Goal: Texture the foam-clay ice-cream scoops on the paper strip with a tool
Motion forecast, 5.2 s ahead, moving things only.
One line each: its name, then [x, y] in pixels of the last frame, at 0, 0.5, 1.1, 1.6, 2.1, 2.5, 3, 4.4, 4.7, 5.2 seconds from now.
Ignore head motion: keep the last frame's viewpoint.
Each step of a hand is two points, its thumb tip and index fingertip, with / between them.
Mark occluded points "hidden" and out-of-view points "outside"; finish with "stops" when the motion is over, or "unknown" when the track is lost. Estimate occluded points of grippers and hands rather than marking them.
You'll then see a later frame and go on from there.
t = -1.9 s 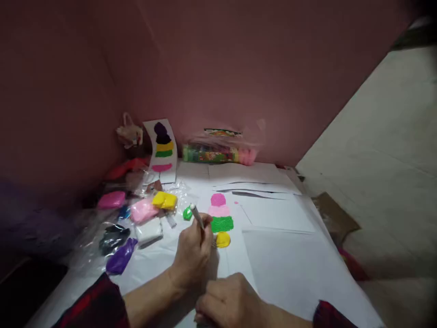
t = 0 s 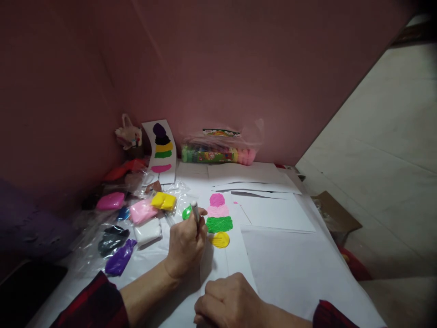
left hand: [200, 220]/[206, 214] [212, 218]/[211, 222] [207, 219]/[210, 216] [201, 217]/[204, 213] [212, 218]/[211, 220] [207, 219]/[210, 216] [201, 218]/[204, 216] [203, 219]/[208, 219] stops

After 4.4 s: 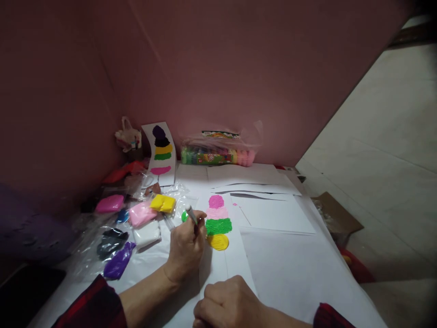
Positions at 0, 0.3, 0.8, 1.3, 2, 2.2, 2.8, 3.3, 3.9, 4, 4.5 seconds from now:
metal fork with striped handle: [195, 222] [192, 222] [195, 223] [194, 223] [194, 223] [191, 223] [195, 234] [195, 233] [191, 229] [191, 230] [195, 231]
left hand: [201, 221]/[207, 221] [200, 221]/[203, 219] [203, 221]/[206, 218] [201, 221]/[204, 219] [200, 220]/[204, 216] [197, 220]/[202, 217] [209, 231]/[207, 231] [206, 232]/[208, 230] [202, 226]/[202, 227] [203, 226]/[203, 228] [207, 228]/[207, 229]

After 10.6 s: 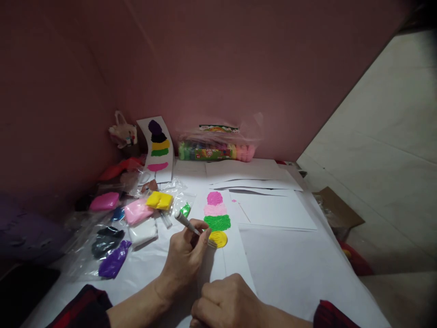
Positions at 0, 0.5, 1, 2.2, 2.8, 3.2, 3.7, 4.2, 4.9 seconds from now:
left hand: [208, 230]/[208, 233] [201, 229]/[205, 228] [204, 230]/[205, 228] [208, 230]/[208, 230] [207, 231]/[208, 230] [204, 231]/[207, 230] [201, 230]/[205, 229] [197, 229]/[203, 227] [204, 227]/[204, 226]

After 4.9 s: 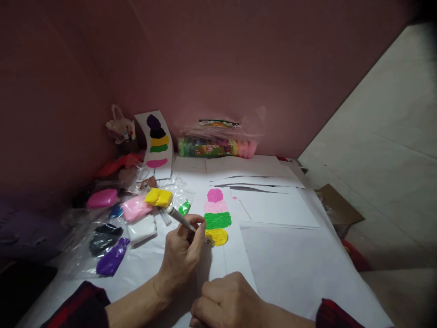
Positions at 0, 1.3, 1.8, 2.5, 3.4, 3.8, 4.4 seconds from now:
left hand: [204, 225]/[204, 224] [197, 225]/[201, 222] [201, 226]/[204, 224] [200, 226]/[204, 224] [199, 227]/[203, 224] [199, 228]/[203, 225] [192, 226]/[197, 222]

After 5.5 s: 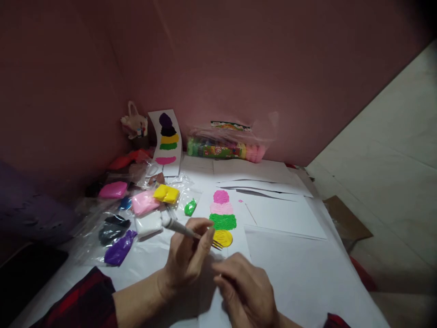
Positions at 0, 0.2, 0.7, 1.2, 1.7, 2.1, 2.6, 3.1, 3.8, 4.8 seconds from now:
metal fork with striped handle: [194, 235] [198, 262] [247, 242] [257, 235] [262, 243] [261, 236] [273, 236] [262, 233] [264, 232] [267, 223]
left hand: [208, 232]/[212, 226] [223, 260]/[224, 268] [230, 260]/[228, 269] [242, 279]/[231, 288] [240, 277]/[227, 288] [239, 275]/[228, 286] stops
right hand: [221, 280]/[211, 272] [227, 273]/[219, 266] [239, 245]/[233, 250] [232, 235]/[230, 244] [229, 234]/[235, 250] [233, 232]/[240, 249] [238, 227]/[243, 240] [231, 230]/[241, 246] [230, 228]/[237, 239] [238, 222]/[247, 236]

